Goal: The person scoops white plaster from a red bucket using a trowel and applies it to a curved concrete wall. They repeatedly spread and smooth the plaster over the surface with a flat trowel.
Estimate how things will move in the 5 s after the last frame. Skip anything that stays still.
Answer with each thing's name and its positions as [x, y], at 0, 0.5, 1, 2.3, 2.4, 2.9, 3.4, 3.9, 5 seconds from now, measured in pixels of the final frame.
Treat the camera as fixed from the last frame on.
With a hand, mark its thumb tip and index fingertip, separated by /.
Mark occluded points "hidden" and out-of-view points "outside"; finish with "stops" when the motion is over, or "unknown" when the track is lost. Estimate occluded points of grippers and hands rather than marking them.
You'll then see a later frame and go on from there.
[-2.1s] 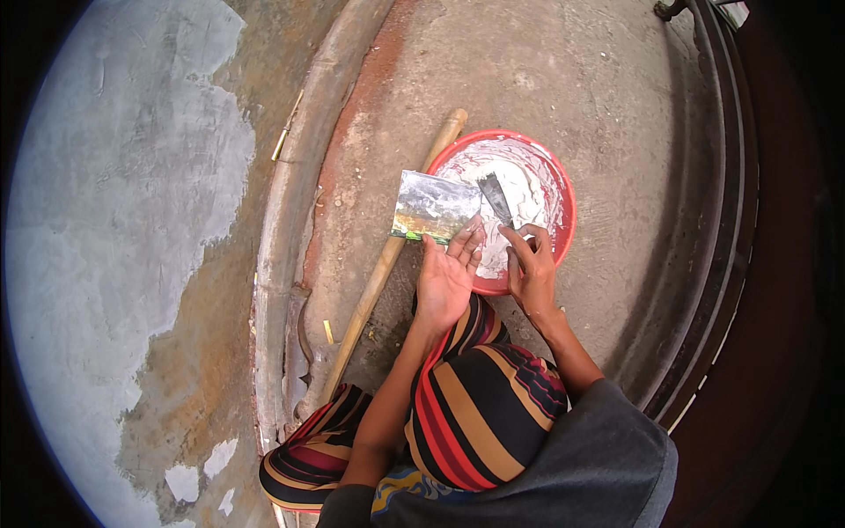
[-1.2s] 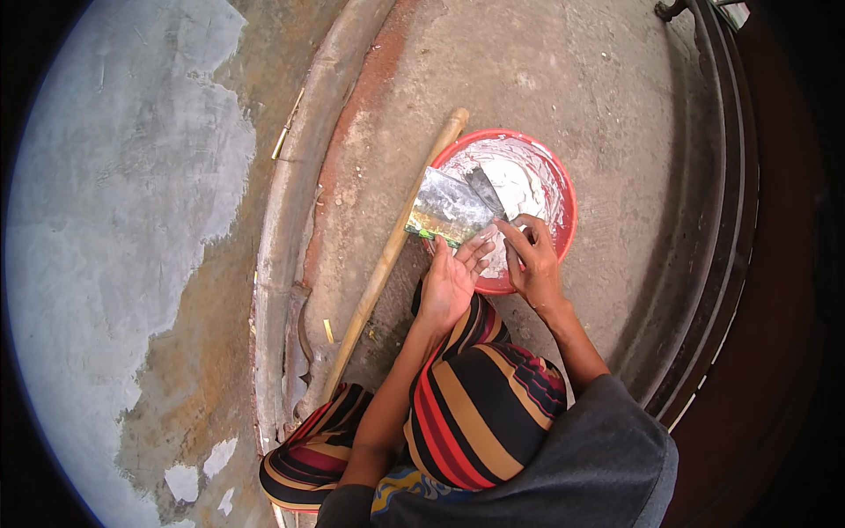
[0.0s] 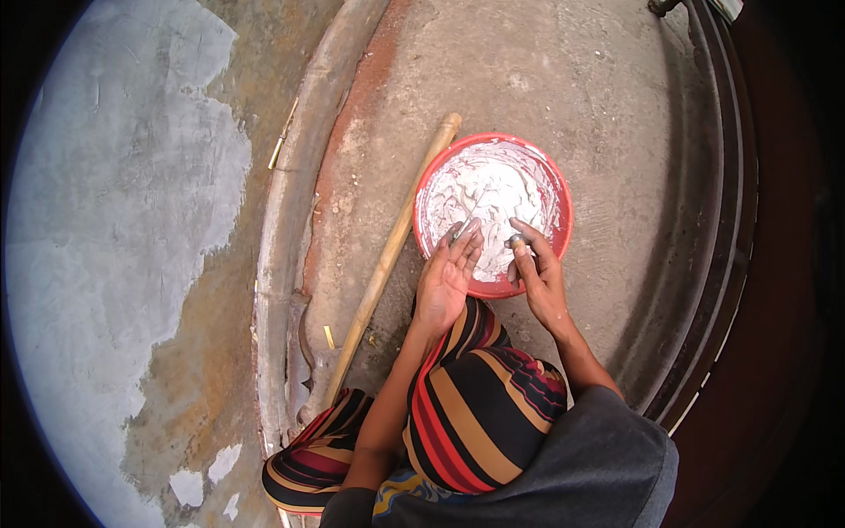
flat rectangular metal trowel with green edge: [461, 231] [477, 219] [463, 236] [412, 233] [415, 234] [421, 232] [410, 228] [444, 229] [447, 229]
putty knife with yellow handle: [516, 243] [518, 225] [537, 220] [554, 232] [551, 231] [526, 223] [526, 228] [506, 236] [515, 222]
left hand: [441, 241]/[462, 227] [456, 247]/[463, 226] [447, 254]/[445, 230] [390, 237]/[386, 222] [394, 237]/[391, 222] [399, 235]/[398, 216] [395, 232]/[390, 224] [419, 228]/[431, 210] [419, 221]/[435, 196]
right hand: [516, 247]/[511, 222] [527, 245]/[519, 215] [556, 237]/[542, 218] [561, 242]/[563, 236] [556, 240]/[557, 231] [533, 231]/[533, 222] [541, 235]/[535, 225] [527, 258]/[516, 245] [531, 238]/[516, 219]

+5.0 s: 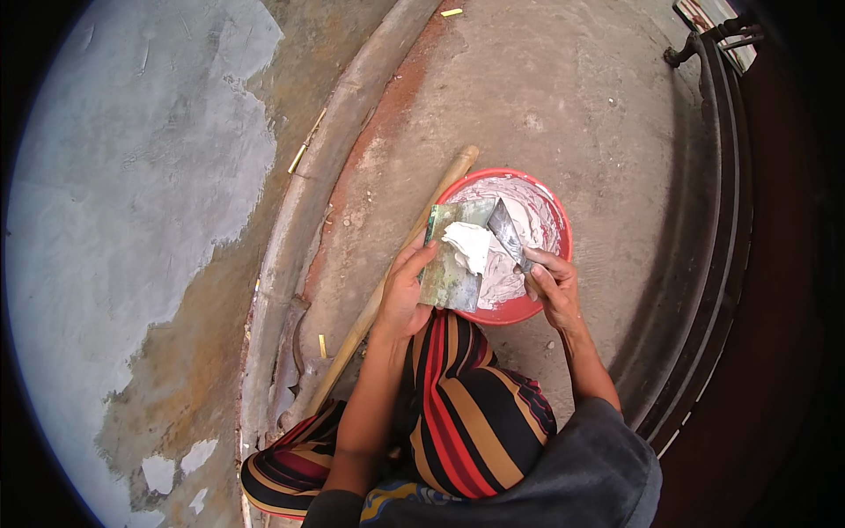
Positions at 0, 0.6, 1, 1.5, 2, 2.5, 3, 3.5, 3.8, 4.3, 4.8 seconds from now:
flat rectangular metal trowel with green edge: [457, 253] [461, 255] [461, 251] [454, 251] [457, 253] [459, 239] [446, 221] [431, 208] [412, 206] [340, 203] [296, 270]
putty knife with yellow handle: [520, 253] [529, 249] [538, 241] [539, 234] [532, 247] [531, 240] [549, 287] [547, 292] [550, 293] [544, 289] [569, 254]
red bucket of white plaster: [499, 247] [499, 247] [499, 247] [499, 247] [499, 247] [499, 247] [499, 247] [499, 247] [499, 247] [496, 244] [523, 214]
left hand: [432, 242]/[449, 221] [437, 246]/[451, 226] [433, 244]/[445, 223] [428, 244]/[442, 224] [432, 245]/[446, 229] [436, 235]/[450, 216] [428, 233]/[412, 208] [414, 236]/[405, 211] [404, 238]/[409, 218] [328, 240]/[334, 216] [288, 304]/[288, 283]
right hand: [533, 270]/[520, 251] [527, 269]/[528, 245] [548, 264]/[544, 243] [550, 262]/[546, 239] [545, 265]/[541, 246] [552, 266]/[544, 244] [558, 288]/[562, 281] [553, 292]/[565, 275] [598, 250]/[599, 242] [513, 311]/[512, 294] [551, 277]/[550, 264]

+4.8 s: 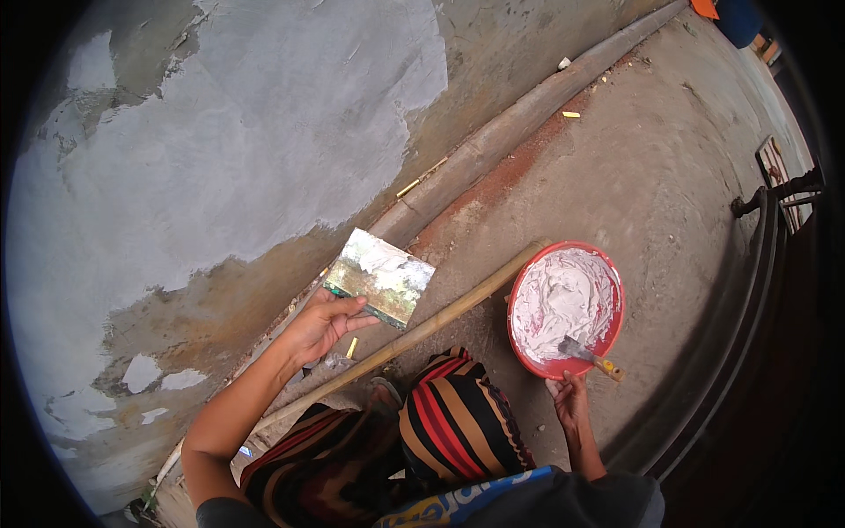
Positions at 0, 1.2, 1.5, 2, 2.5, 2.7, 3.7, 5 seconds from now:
flat rectangular metal trowel with green edge: [379, 277] [471, 153] [497, 161] [550, 129] [548, 147] [551, 147] [555, 72] outside
putty knife with yellow handle: [590, 358] [653, 194] [651, 206] [647, 220] [672, 228] [674, 239] [697, 211] [697, 211]
red bucket of white plaster: [566, 310] [646, 202] stops
left hand: [361, 300]/[365, 283] [468, 178]/[460, 156] [490, 177]/[477, 163] [550, 147]/[539, 141] [545, 167]/[542, 160] [549, 164]/[544, 156] [561, 94]/[548, 87] [485, 284]/[478, 255]
right hand: [568, 371]/[571, 360] [531, 237]/[533, 228] [666, 206]/[657, 191] [652, 213]/[651, 208] [683, 238]/[682, 226] [683, 248]/[684, 238] [570, 89]/[552, 84] outside

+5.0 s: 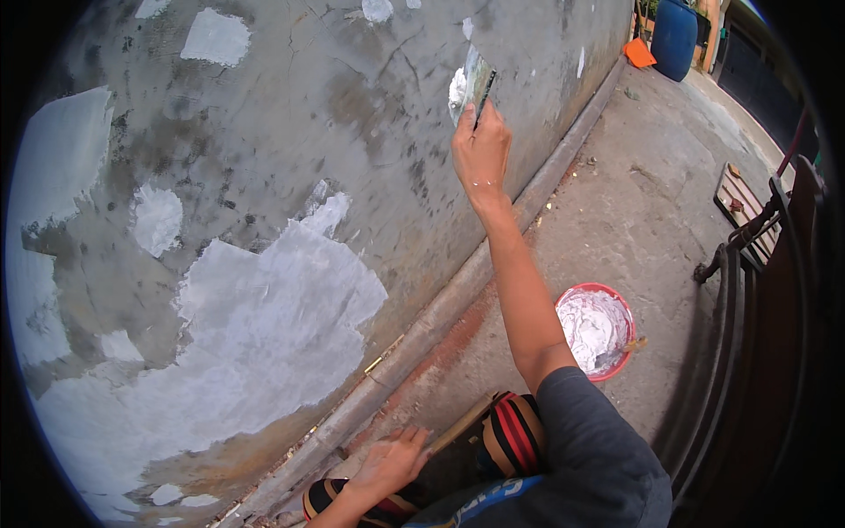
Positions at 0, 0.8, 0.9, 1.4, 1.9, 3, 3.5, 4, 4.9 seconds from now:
flat rectangular metal trowel with green edge: [473, 88] [489, 82] [464, 87] [373, 137] [332, 168] [390, 113] [476, 163] [430, 127] [455, 121]
left hand: [430, 453]/[425, 432] [452, 447]/[447, 425] [451, 448]/[446, 425] [452, 447]/[446, 429] [442, 454]/[435, 437] [432, 461]/[423, 440] [432, 453]/[423, 434] [427, 448]/[419, 425] [425, 453]/[418, 430]
right hand: [462, 110]/[473, 93] [485, 100]/[488, 93] [476, 105]/[478, 91] [402, 173]/[400, 127] [364, 192]/[364, 146] [436, 127]/[396, 107] [482, 165]/[479, 154] [432, 108]/[433, 108] [458, 117]/[460, 111]

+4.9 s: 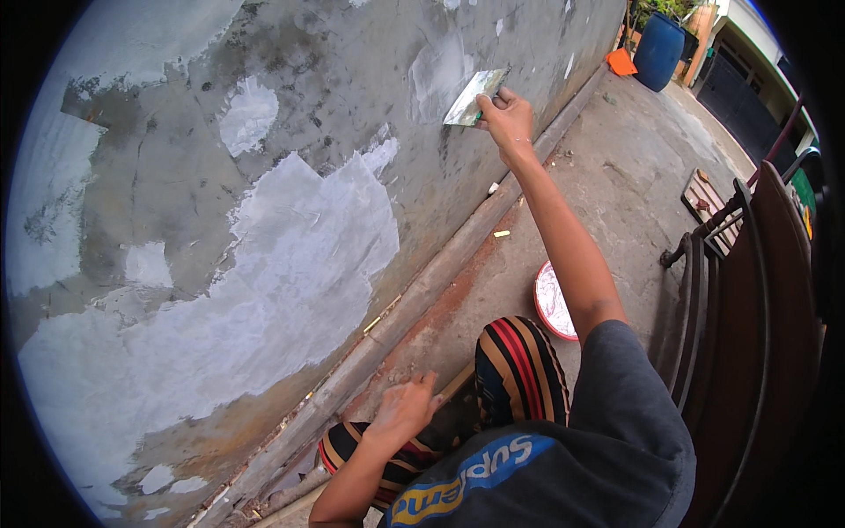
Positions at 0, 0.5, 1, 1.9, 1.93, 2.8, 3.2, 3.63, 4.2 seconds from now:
flat rectangular metal trowel with green edge: [474, 99] [446, 27] [465, 121] [348, 141] [353, 155] [334, 188] [424, 113] [353, 65] [427, 121]
left hand: [440, 398]/[430, 377] [444, 392]/[435, 371] [436, 391]/[426, 371] [435, 406]/[423, 384] [435, 407]/[423, 385] [443, 396]/[430, 379] [440, 406]/[430, 386] [427, 414]/[421, 391] [426, 414]/[418, 392]
right hand: [478, 95]/[478, 92] [476, 26]/[472, 24] [469, 120]/[471, 115] [371, 168]/[345, 145] [377, 178]/[349, 157] [388, 194]/[361, 171] [432, 118]/[432, 105] [358, 57]/[363, 60] [441, 118]/[441, 111]

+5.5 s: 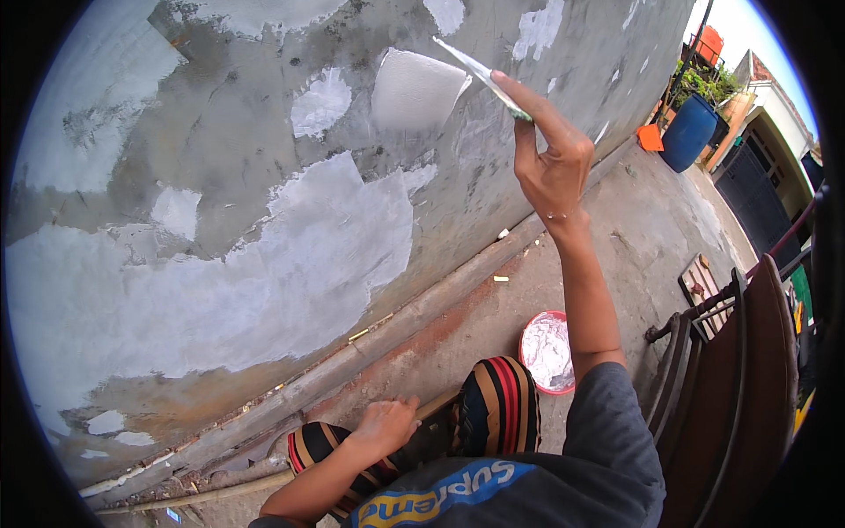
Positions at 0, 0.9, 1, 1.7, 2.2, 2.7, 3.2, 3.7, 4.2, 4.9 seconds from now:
flat rectangular metal trowel with green edge: [485, 78] [491, 85] [475, 96] outside [393, 34] outside [388, 115] [418, 7] [526, 27] outside
left hand: [415, 424]/[409, 407] [416, 422]/[408, 403] [417, 423]/[409, 404] [419, 415]/[408, 397] [425, 409]/[410, 401] [417, 407]/[410, 390] [411, 412]/[403, 397] [415, 414]/[407, 394] [414, 407]/[408, 383] [408, 421]/[401, 402]
right hand: [511, 121]/[487, 83] [503, 117]/[499, 80] [479, 130]/[476, 90] [502, 2]/outside [421, 72]/[396, 21] outside [443, 126]/[402, 90] [465, 49]/[438, 7] [536, 21]/[541, 17] outside

